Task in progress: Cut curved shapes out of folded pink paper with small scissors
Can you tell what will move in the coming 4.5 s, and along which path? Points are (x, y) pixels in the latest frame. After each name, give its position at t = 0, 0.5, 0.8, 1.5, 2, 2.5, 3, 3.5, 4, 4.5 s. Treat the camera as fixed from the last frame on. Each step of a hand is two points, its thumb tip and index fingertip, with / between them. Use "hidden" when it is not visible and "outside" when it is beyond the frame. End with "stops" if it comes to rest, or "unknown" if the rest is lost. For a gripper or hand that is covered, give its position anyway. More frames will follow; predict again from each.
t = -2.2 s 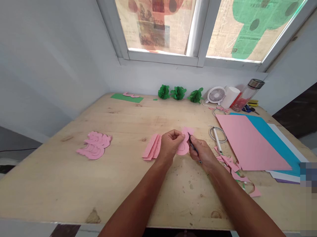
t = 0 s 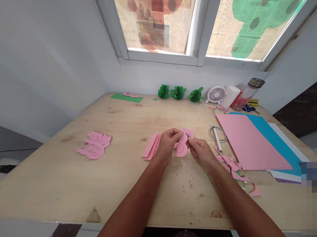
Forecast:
folded pink paper with curved outline: (183, 145) (184, 145) (186, 145) (189, 147) (191, 147) (189, 146) (188, 146) (190, 146) stops

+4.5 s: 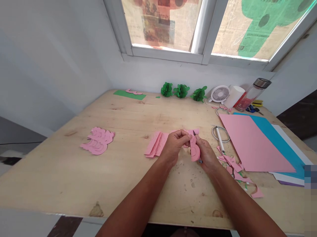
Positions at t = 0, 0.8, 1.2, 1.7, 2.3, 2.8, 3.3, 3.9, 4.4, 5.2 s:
folded pink paper with curved outline: (194, 146) (194, 146) (194, 146) (194, 147) (194, 147) (191, 147) (188, 146) (186, 146) (184, 147) (183, 148)

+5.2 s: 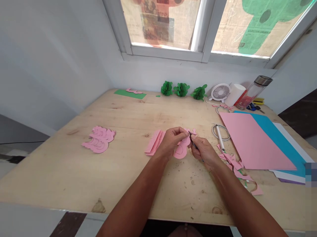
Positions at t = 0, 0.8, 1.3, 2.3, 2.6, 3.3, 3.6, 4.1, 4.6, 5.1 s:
small dark scissors: (194, 143) (194, 144) (194, 143) (202, 137) (208, 136) (209, 135) (208, 135) (208, 135) (205, 139) (198, 144)
folded pink paper with curved outline: (182, 145) (181, 146) (182, 146) (186, 136) (189, 136) (191, 135) (191, 135) (188, 132) (187, 129) (184, 127)
left hand: (191, 133)/(186, 138) (191, 135)/(186, 139) (190, 135)/(187, 139) (183, 127)/(180, 130) (183, 128)/(181, 133) (190, 131)/(188, 135) (193, 135)/(192, 136) (191, 133)/(190, 134) (188, 130)/(187, 132) (186, 128)/(184, 129)
right hand: (192, 135)/(191, 147) (191, 135)/(190, 147) (191, 135)/(190, 147) (193, 136)/(196, 140) (198, 133)/(200, 136) (200, 131)/(201, 135) (199, 131)/(201, 135) (199, 132)/(201, 135) (204, 130)/(198, 136) (199, 133)/(190, 139)

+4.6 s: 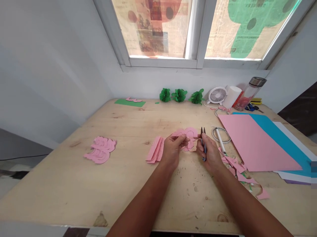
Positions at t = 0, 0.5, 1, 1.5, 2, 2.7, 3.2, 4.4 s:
small dark scissors: (204, 143) (198, 149) stops
left hand: (187, 135)/(186, 137) (184, 134)/(183, 134) (183, 133)/(181, 134) (187, 135)/(186, 136) (188, 136)/(188, 137) (189, 136)/(187, 137) (189, 136)/(189, 138) (191, 137)/(188, 145)
right hand: (202, 134)/(198, 140) (198, 137)/(189, 143) (195, 139)/(188, 145) (196, 137)/(191, 146) (198, 137)/(193, 147) (198, 137)/(190, 143) (197, 137)/(191, 146) (195, 138)/(195, 154)

